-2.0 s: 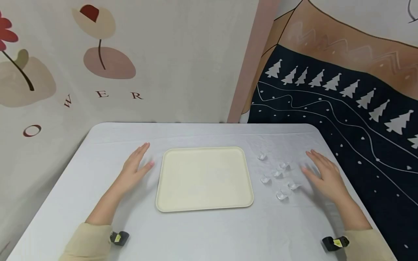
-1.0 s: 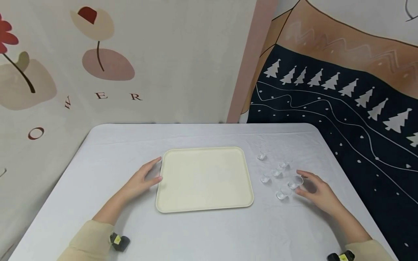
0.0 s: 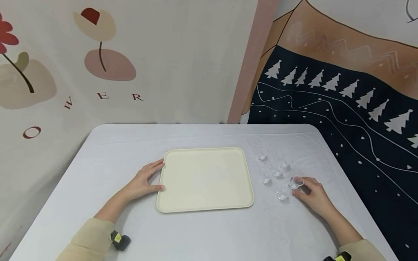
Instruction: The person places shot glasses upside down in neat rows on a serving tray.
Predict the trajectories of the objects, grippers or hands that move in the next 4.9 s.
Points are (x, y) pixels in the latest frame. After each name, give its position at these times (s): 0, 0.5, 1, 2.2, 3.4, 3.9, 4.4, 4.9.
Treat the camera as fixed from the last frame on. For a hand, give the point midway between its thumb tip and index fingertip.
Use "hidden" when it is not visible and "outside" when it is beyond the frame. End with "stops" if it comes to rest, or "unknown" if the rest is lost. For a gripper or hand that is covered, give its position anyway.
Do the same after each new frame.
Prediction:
clear shot glass: (296, 183) (297, 184) (300, 182) (290, 171) (237, 168) (216, 171) (201, 172) (183, 170)
right hand: (289, 187) (289, 187) (292, 184) (280, 174) (229, 171) (212, 171) (192, 170) (172, 168)

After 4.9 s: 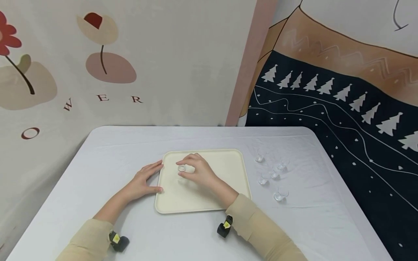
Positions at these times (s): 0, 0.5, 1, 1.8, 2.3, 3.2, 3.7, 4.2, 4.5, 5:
clear shot glass: (182, 171) (171, 171) stops
right hand: (171, 169) (159, 168) (158, 169) (188, 170) (215, 174) (268, 184) (277, 190) (275, 196) stops

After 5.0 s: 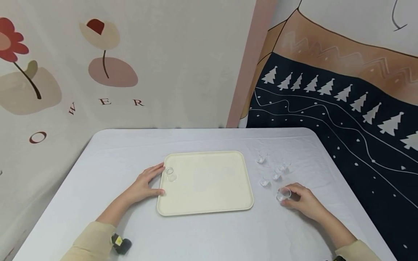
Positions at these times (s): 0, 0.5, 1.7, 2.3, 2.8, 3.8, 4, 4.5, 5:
clear shot glass: (283, 194) (278, 189) (233, 173) (211, 169) (201, 166) (185, 171) stops
right hand: (276, 199) (269, 192) (227, 176) (209, 172) (194, 165) (174, 170) (174, 170) (183, 169) (210, 167)

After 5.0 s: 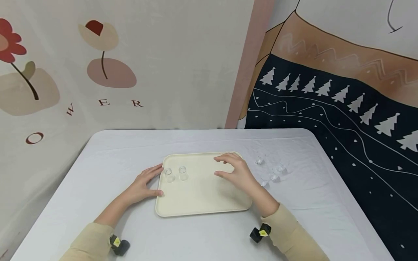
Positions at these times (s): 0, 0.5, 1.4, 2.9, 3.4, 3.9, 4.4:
clear shot glass: (283, 168) (283, 168) (283, 168) (283, 167) (287, 165) (291, 161) (284, 159)
right hand: (208, 167) (239, 166) (286, 159) (277, 166) (280, 165) (284, 161) (277, 161)

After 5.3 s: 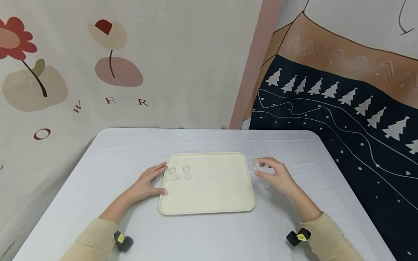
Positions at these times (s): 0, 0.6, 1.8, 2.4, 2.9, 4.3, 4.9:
clear shot glass: (257, 166) (237, 168) (206, 170) (202, 170) stops
right hand: (249, 167) (235, 169) (196, 167) (192, 169) (193, 168) (261, 168) (285, 173)

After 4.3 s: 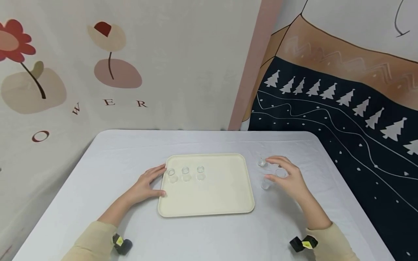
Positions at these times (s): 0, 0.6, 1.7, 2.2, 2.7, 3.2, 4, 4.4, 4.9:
clear shot glass: (279, 178) (279, 178) (279, 178) (279, 177) (280, 178) (284, 175) (268, 172) (253, 175) (235, 172)
right hand: (261, 169) (284, 174) (277, 178) (273, 179) (273, 179) (275, 175) (263, 175) (249, 176) (234, 171)

